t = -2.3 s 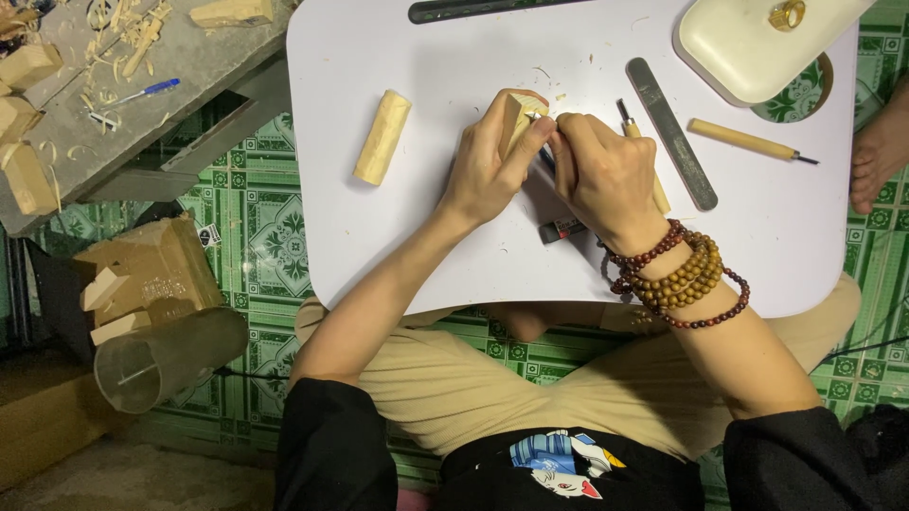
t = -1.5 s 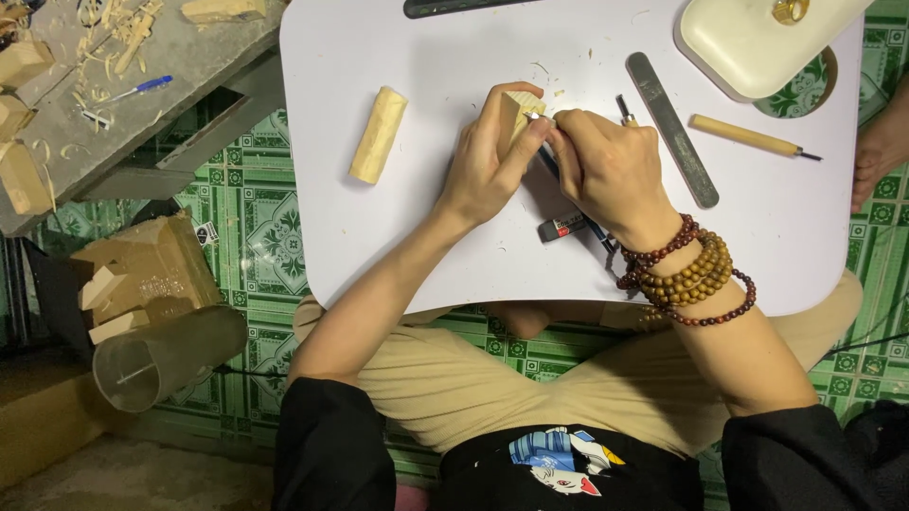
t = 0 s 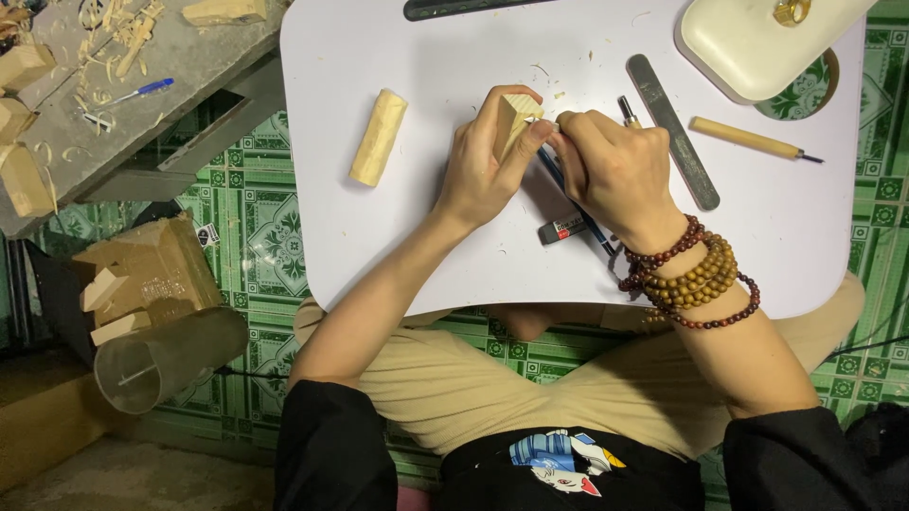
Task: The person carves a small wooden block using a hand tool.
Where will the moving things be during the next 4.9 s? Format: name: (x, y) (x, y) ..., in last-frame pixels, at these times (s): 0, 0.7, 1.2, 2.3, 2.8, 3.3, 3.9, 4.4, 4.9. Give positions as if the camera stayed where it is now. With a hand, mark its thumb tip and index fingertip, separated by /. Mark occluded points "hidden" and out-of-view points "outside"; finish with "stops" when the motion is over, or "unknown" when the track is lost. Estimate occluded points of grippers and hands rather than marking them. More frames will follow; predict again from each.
left hand: (546, 124)/(534, 111) (545, 121)/(518, 146) (551, 127)/(533, 121) (552, 141)/(541, 111) (546, 127)/(542, 102) (547, 128)/(540, 133) (552, 130)/(531, 118) (545, 125)/(538, 101) (544, 124)/(537, 135)

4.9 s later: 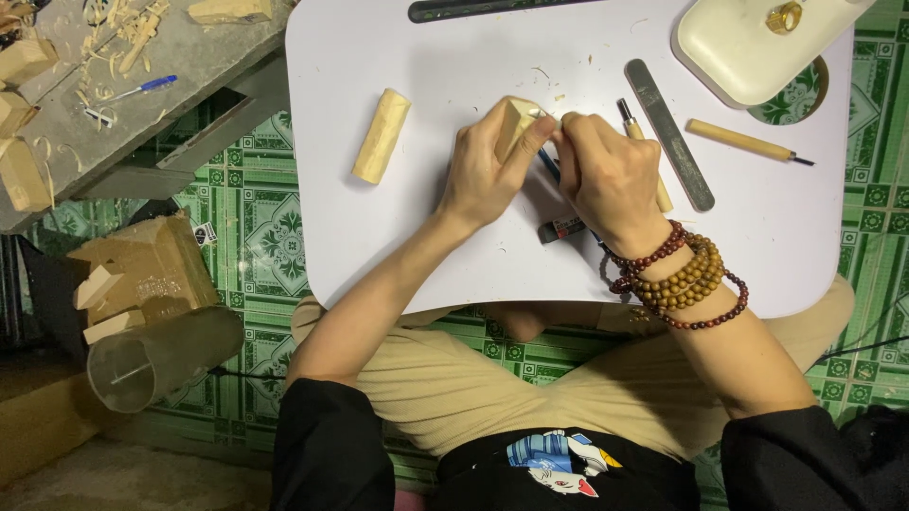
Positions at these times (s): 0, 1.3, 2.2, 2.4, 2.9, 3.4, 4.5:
left hand: (548, 122)/(540, 134) (551, 129)/(539, 99) (549, 121)/(543, 120) (552, 123)/(538, 112) (544, 124)/(538, 92) stops

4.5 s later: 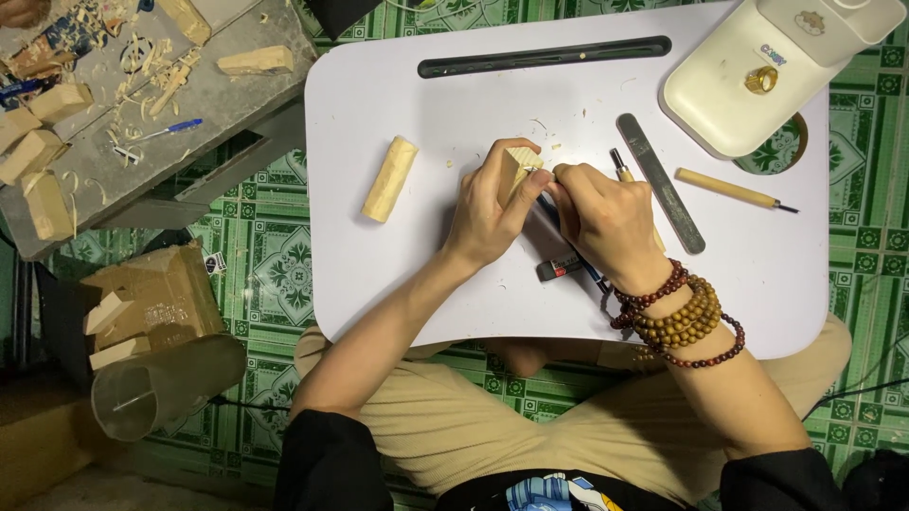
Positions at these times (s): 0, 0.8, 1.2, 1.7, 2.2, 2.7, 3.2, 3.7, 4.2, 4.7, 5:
rectangular pale wooden block: (516, 173) (519, 183) (514, 176) (511, 169) (509, 169) (514, 166) (516, 181) (512, 180) (510, 177) (522, 161) (523, 147)
dark-handled metal craft knife: (550, 175) (547, 175) (545, 171) (547, 166) (550, 168) (548, 165) (585, 141) (553, 166) (552, 177) (560, 180) (575, 162)
left hand: (543, 172)/(535, 150) (507, 155)/(537, 136) (517, 162)/(527, 137) (541, 166)/(528, 168) (531, 172)/(528, 144) (542, 168)/(529, 157) (514, 137)/(536, 160) (501, 140)/(535, 136) (491, 138)/(530, 136) (503, 150)/(525, 117) (503, 155)/(506, 117)
right hand: (554, 182)/(558, 186) (548, 183)/(554, 181) (550, 179)/(555, 181) (553, 174)/(555, 178) (549, 175)/(556, 175) (551, 172)/(553, 175) (583, 149)/(582, 161) (547, 172)/(553, 173) (535, 190)/(547, 175) (532, 195)/(541, 167) (554, 174)/(559, 149)

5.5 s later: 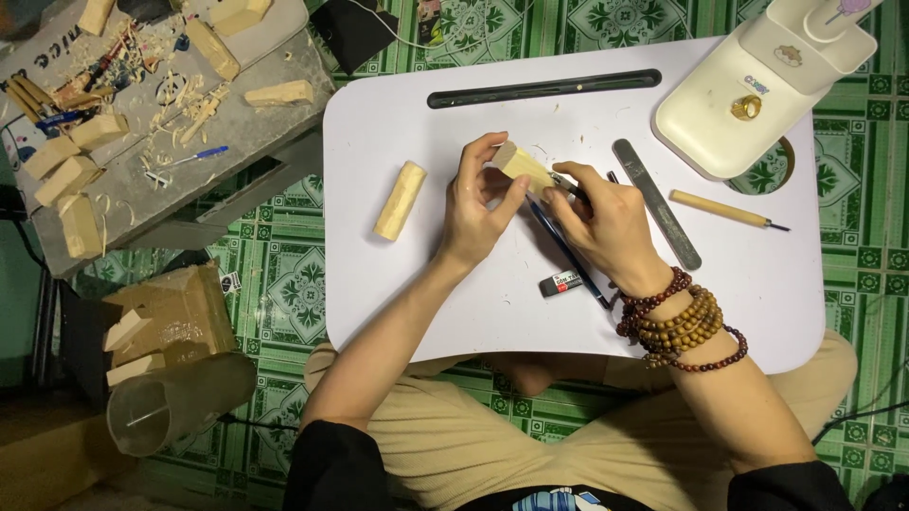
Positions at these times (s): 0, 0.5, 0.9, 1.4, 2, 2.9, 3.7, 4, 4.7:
rectangular pale wooden block: (525, 169) (536, 164) (539, 164) (540, 158) (537, 156) (538, 151) (536, 150) (540, 153) (517, 192)
dark-handled metal craft knife: (567, 185) (560, 178) (574, 169) (579, 165) (579, 159) (584, 158) (570, 165) (565, 168) (564, 171)
left hand: (525, 180)/(505, 137) (533, 184)/(510, 148) (525, 186)/(515, 158) (514, 186)/(511, 161) (522, 184)/(506, 158) (523, 179)/(504, 150) (523, 180)/(504, 149) (527, 180)/(507, 146) (512, 165)/(505, 148)
right hand: (552, 192)/(555, 171) (557, 185)/(554, 171) (570, 177)/(566, 159) (573, 171)/(570, 158) (579, 170)/(573, 152) (583, 168)/(577, 145) (567, 173)/(565, 156) (568, 174)/(562, 162) (569, 178)/(561, 168)

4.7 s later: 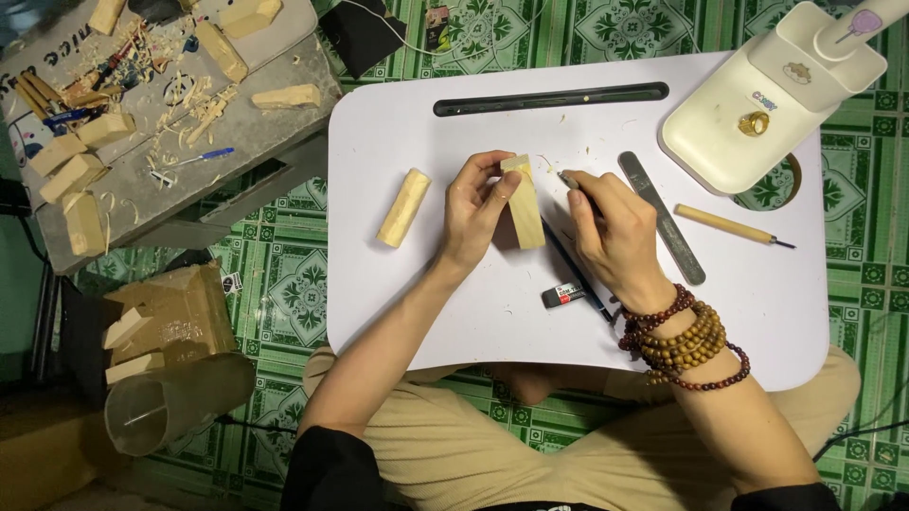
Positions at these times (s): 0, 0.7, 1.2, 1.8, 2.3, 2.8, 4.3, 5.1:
dark-handled metal craft knife: (571, 182) (560, 189) (562, 191) (557, 197) (560, 194) (551, 202) stops
left hand: (518, 174)/(512, 156) (495, 162)/(534, 157) (500, 176)/(533, 154) (504, 165)/(539, 158) (502, 162)/(543, 171) (506, 166)/(540, 161) (545, 205)/(533, 151) (540, 200)/(523, 146)
right hand: (576, 189)/(568, 179) (560, 195)/(555, 183) (558, 196)/(557, 184) (552, 203)/(552, 190) (555, 201)/(558, 190) (548, 209)/(545, 201) (558, 208)/(557, 203) (554, 205)/(563, 209)

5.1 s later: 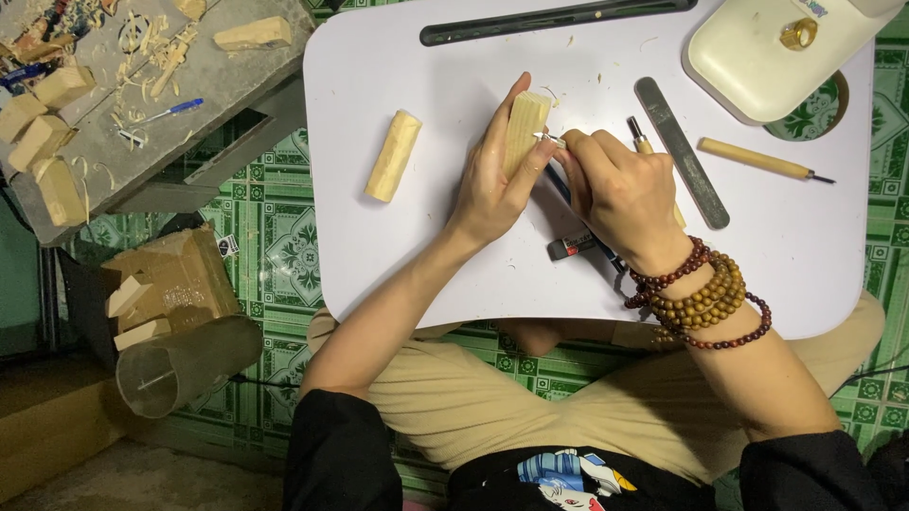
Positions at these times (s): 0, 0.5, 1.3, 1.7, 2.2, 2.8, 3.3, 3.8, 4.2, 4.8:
rectangular pale wooden block: (523, 135) (523, 136) (520, 154) (519, 140) (517, 139) (518, 151) (520, 149) (522, 143) (526, 154) (532, 150)
dark-handled metal craft knife: (558, 141) (561, 139) (551, 146) (556, 142) (563, 128) (553, 146) (555, 147) (559, 145) (591, 108) (579, 120)
left hand: (545, 141)/(525, 77) (546, 137)/(538, 89) (515, 128)/(534, 106) (543, 142)/(529, 111) (549, 134)/(529, 126) (510, 122)/(534, 121) (548, 148)/(537, 133) (553, 141)/(535, 141) (534, 128)/(541, 127) (515, 125)/(542, 106)
right hand: (561, 146)/(572, 150) (563, 143)/(576, 151) (549, 152)/(564, 152) (557, 145)/(573, 151) (564, 134)/(575, 133) (555, 152)/(568, 153) (558, 148)/(567, 153) (562, 146)/(571, 150) (596, 116)/(596, 117) (583, 127)/(582, 121)

